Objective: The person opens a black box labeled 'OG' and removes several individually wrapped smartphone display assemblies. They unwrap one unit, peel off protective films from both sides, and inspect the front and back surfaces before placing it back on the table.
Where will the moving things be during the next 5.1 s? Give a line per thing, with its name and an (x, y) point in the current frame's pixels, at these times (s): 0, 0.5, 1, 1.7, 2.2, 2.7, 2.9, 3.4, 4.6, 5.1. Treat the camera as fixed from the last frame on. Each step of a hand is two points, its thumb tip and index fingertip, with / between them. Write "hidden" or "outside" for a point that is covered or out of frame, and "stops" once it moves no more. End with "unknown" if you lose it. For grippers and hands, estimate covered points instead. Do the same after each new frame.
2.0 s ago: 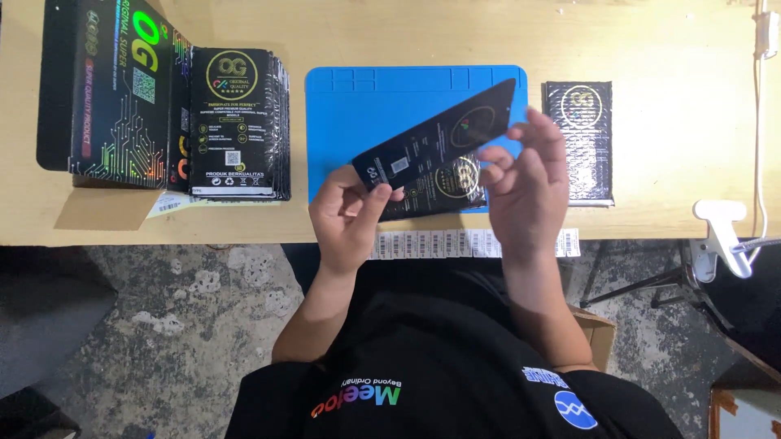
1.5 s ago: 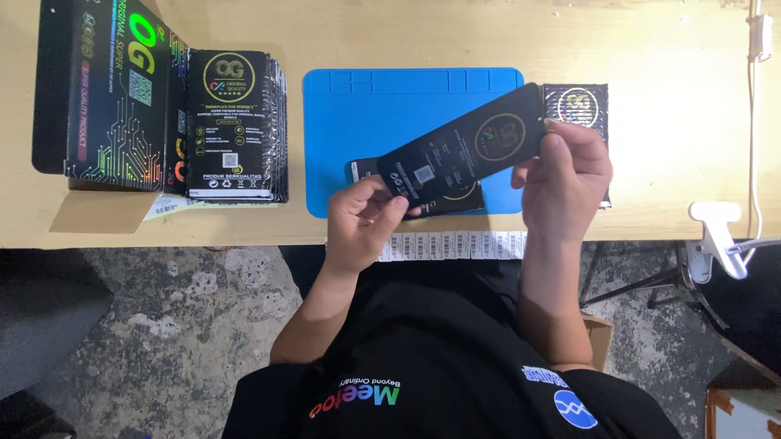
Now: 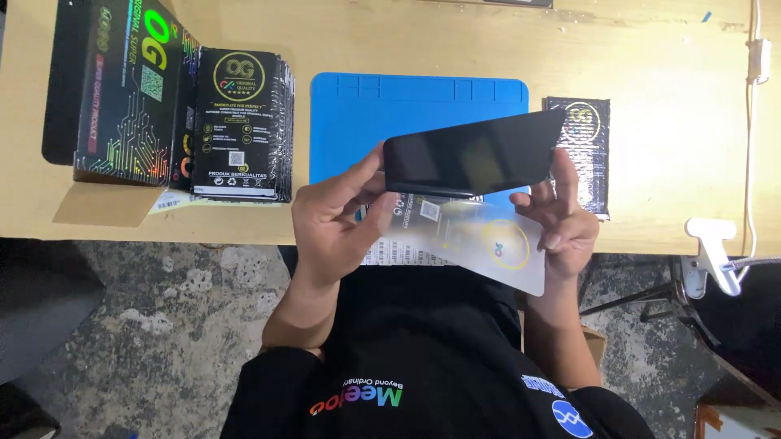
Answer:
smartphone display assembly: (471, 156) (461, 158) (452, 155) (450, 154) (456, 181) (456, 195) (458, 198) (456, 208) stops
clear printed protective film: (466, 239) (462, 239) (465, 227) (453, 229) (458, 181) (457, 195) (459, 198) (458, 208) (461, 192) (463, 191)
left hand: (389, 198)/(386, 155) (384, 209)/(375, 174) (383, 205)/(374, 167) (375, 192)/(361, 149) (388, 197)/(391, 147) (383, 192)/(392, 161) (385, 194)/(395, 163) (386, 194)/(401, 174) (397, 195)/(410, 193) (397, 197)/(409, 195)
right hand: (550, 248)/(544, 248) (545, 241)/(539, 241) (537, 229)/(534, 228) (529, 240)/(528, 236) (550, 203)/(549, 196) (534, 206)/(536, 211) (533, 219)/(535, 218) (530, 235)/(531, 236) (538, 181)/(537, 182) (535, 180)/(532, 180)

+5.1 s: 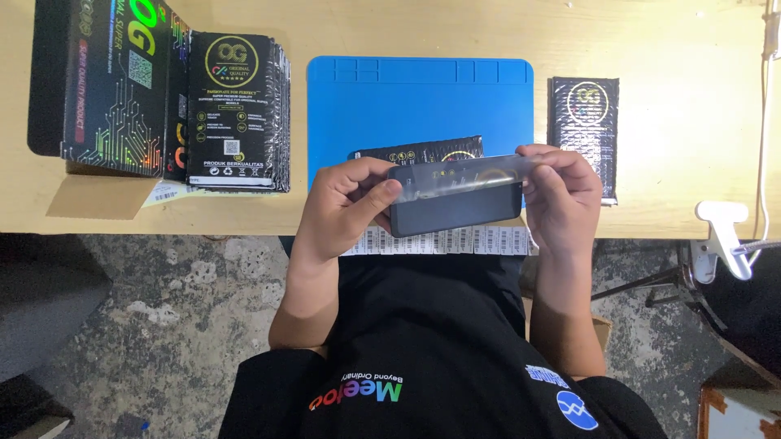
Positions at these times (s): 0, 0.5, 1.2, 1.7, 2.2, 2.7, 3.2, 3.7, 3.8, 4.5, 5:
smartphone display assembly: (456, 201) (455, 199) (463, 222) (449, 192) (460, 106) (462, 126) (475, 111) (488, 116) (488, 118) (498, 127) (516, 130)
clear printed protective film: (464, 178) (462, 184) (472, 226) (462, 197) (460, 106) (462, 126) (475, 111) (488, 116) (488, 118) (498, 127) (516, 130)
left hand: (394, 185)/(408, 182) (395, 183)/(408, 180) (402, 198)/(413, 199) (390, 184)/(396, 183) (409, 175)/(401, 163) (404, 189)/(396, 176) (424, 182)/(413, 149) (460, 198)/(438, 167) (461, 199)/(438, 168) (463, 202)/(444, 173) (471, 204)/(454, 175)
right hand: (539, 164)/(536, 165) (546, 176)/(543, 174) (558, 245)/(563, 247) (548, 201)/(549, 204) (419, 272)/(412, 179) (532, 167)/(532, 107) (466, 203)/(467, 132) (468, 197)/(464, 178) (469, 194)/(465, 177) (490, 179)/(469, 181) (561, 156)/(497, 157)

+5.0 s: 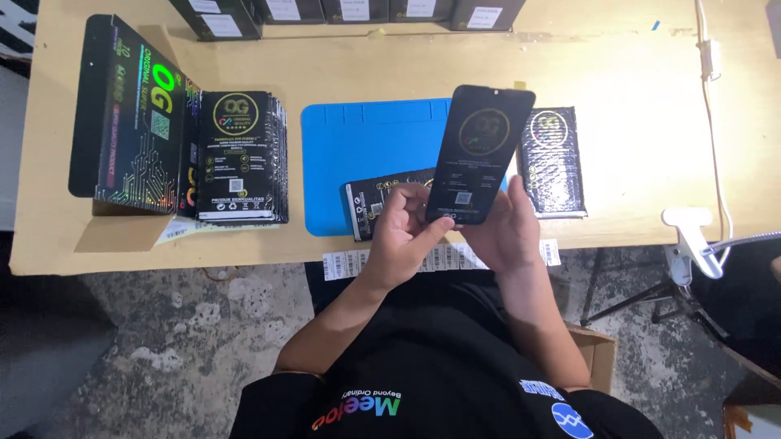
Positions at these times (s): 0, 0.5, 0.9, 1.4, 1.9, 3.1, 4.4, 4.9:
smartphone display assembly: (478, 155) (506, 188) (497, 182) (499, 198) (496, 198) (395, 164) (407, 168) (442, 189)
clear printed protective film: (478, 155) (506, 188) (497, 182) (499, 198) (496, 198) hidden hidden hidden
left hand: (449, 221)/(431, 197) (462, 248)/(449, 218) (453, 237)/(446, 214) (449, 243)/(445, 215) (449, 244)/(445, 219) (368, 218)/(406, 177) (407, 260)/(421, 182) (430, 272)/(455, 210)
right hand: (518, 174)/(463, 178) (545, 165)/(536, 127) (552, 140)/(514, 124) (521, 157)/(505, 152) (549, 126)/(511, 136) (395, 256)/(397, 205) (558, 258)/(553, 261) (480, 245)/(497, 230)

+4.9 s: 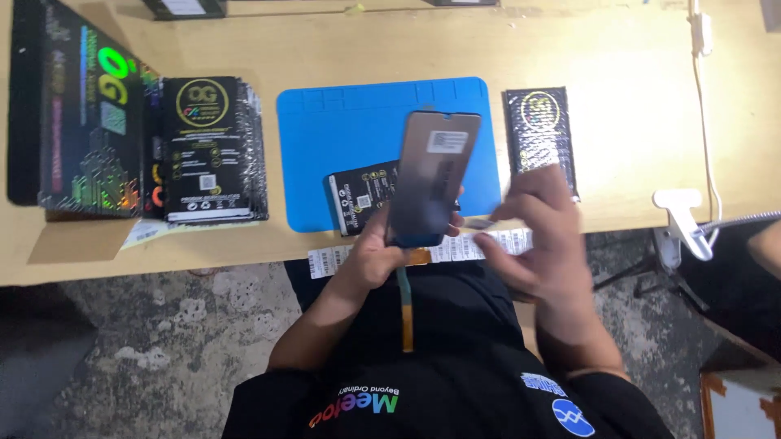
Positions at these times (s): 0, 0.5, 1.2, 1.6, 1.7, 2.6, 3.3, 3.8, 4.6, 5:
smartphone display assembly: (432, 178) (433, 180) (432, 184) (426, 179) (434, 182) (355, 147) (498, 158) (569, 142) (554, 150) (513, 159)
clear printed protective film: hidden hidden hidden hidden hidden hidden (498, 158) (569, 142) (554, 150) (513, 159)
black OG bubble pouch: (376, 195) (376, 195) (376, 195) (376, 195) (376, 195) (376, 195) (376, 195) (412, 197) (450, 199) (457, 196)
left hand: (423, 265)/(447, 200) (411, 259)/(430, 215) (412, 252)/(435, 206) (418, 263)/(438, 202) (417, 258)/(440, 205) (359, 227)/(379, 147) (465, 238)/(451, 149) (435, 234)/(422, 157) (469, 232)/(449, 151) (474, 227)/(453, 143)
right hand: (474, 236)/(492, 219) (412, 183)/(441, 193) (414, 191)/(443, 195) (427, 172)/(493, 116) (420, 176)/(499, 87) (533, 290)/(428, 205) (482, 197)/(473, 171) (547, 179)/(570, 135) (523, 190)/(547, 141) (508, 192)/(499, 152)

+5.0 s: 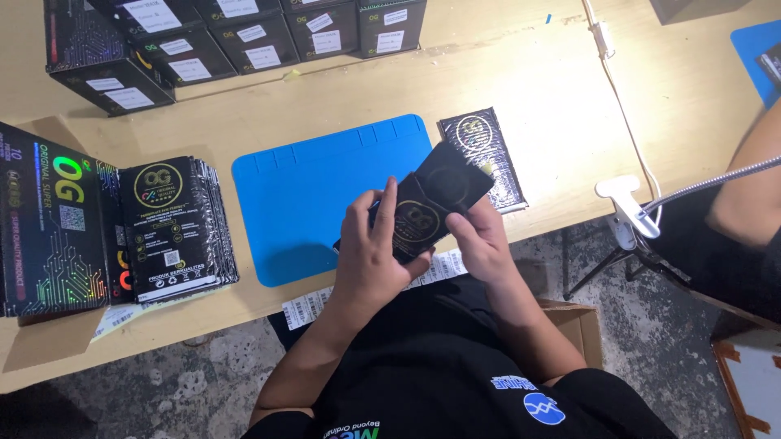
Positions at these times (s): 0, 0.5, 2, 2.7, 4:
black OG bubble pouch: (403, 227) (389, 218) (480, 153) (478, 154) (480, 163)
black OG bubble pouch: (166, 227) (166, 227) (181, 237) (204, 252) (301, 257)
left hand: (432, 250)/(392, 179) (427, 255)/(344, 174) (219, 292)/(211, 279) (186, 303)/(188, 295) (265, 305)/(272, 314)
right hand: (452, 213)/(436, 179) (410, 296)/(409, 182) (462, 195)/(501, 145) (464, 197)/(501, 148) (442, 215)/(443, 171)

